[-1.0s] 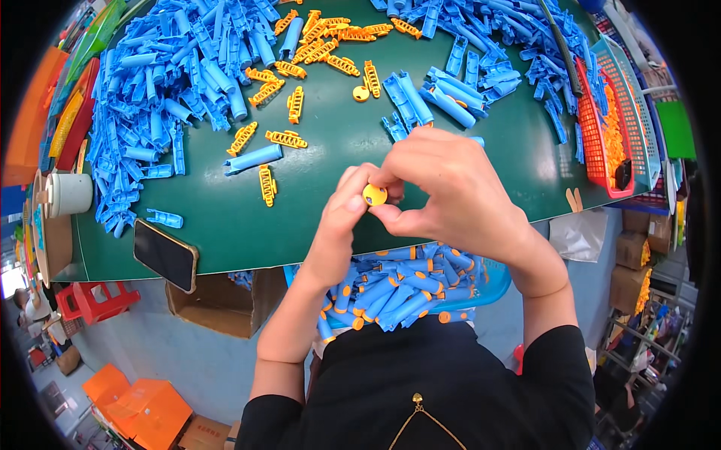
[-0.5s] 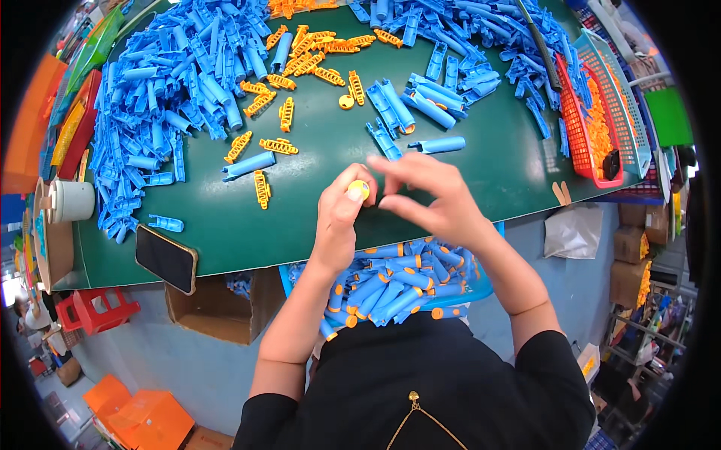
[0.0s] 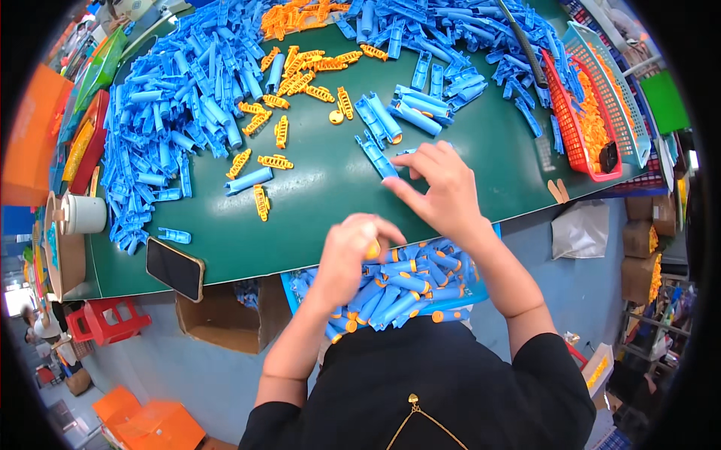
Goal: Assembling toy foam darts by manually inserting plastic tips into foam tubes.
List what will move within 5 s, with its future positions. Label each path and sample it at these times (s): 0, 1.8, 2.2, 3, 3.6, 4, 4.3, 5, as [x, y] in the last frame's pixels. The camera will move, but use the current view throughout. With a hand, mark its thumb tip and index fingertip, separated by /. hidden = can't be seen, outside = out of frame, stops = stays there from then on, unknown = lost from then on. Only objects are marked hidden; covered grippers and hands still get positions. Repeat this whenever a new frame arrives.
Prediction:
round orange cap: [336, 117] [449, 203] [442, 206] [437, 208] [439, 212] hidden hidden hidden
blue dart tube: [426, 107] [426, 205] [422, 207] [427, 210] hidden hidden hidden hidden
blue dart tube: [417, 119] [417, 119] [417, 119] [417, 119] [417, 119] [417, 119] [421, 114] [431, 101]
round orange cap: [397, 138] [397, 138] [397, 138] [397, 138] [397, 138] [397, 138] [397, 138] [412, 135]
left hand: [369, 220]/[394, 237] [422, 217]/[425, 192] [421, 219]/[426, 193] [419, 211]/[435, 205] [425, 199]/[432, 212] [427, 236]/[422, 239] [417, 290]/[415, 269] [404, 91]/[408, 86]
right hand: [395, 179]/[399, 162] [438, 215]/[441, 191] [437, 217]/[436, 194] [435, 221]/[434, 196] [432, 221]/[435, 202] [433, 194]/[428, 183] [367, 101]/[362, 96] [412, 143]/[419, 135]

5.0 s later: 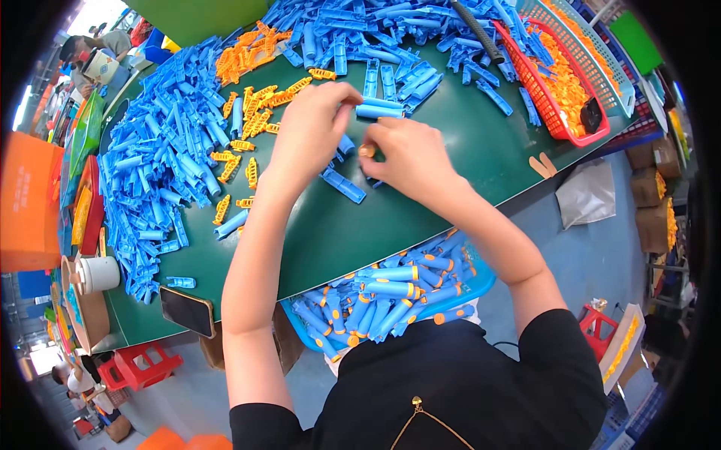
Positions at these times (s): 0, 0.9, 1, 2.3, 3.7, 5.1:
blue dart tube: [377, 111] [379, 235] [380, 236] [375, 228] hidden hidden
round orange cap: [367, 151] hidden hidden [381, 225] hidden hidden
blue plastic basket of darts: [389, 290] [389, 290] [389, 290] [389, 290] [389, 290] [341, 325]
blue dart tube with orange cap: [454, 314] [454, 314] [454, 314] [454, 314] [454, 314] [431, 293]
left hand: [350, 109]/[353, 102] [375, 240]/[377, 224] [378, 241]/[380, 224] [387, 232]/[375, 215] [236, 321]/[253, 331] [247, 331]/[266, 300]
right hand: [372, 157]/[377, 147] [444, 198]/[425, 182] [442, 203]/[423, 187] [383, 240]/[387, 216] [464, 232]/[464, 213] [437, 284]/[432, 281]

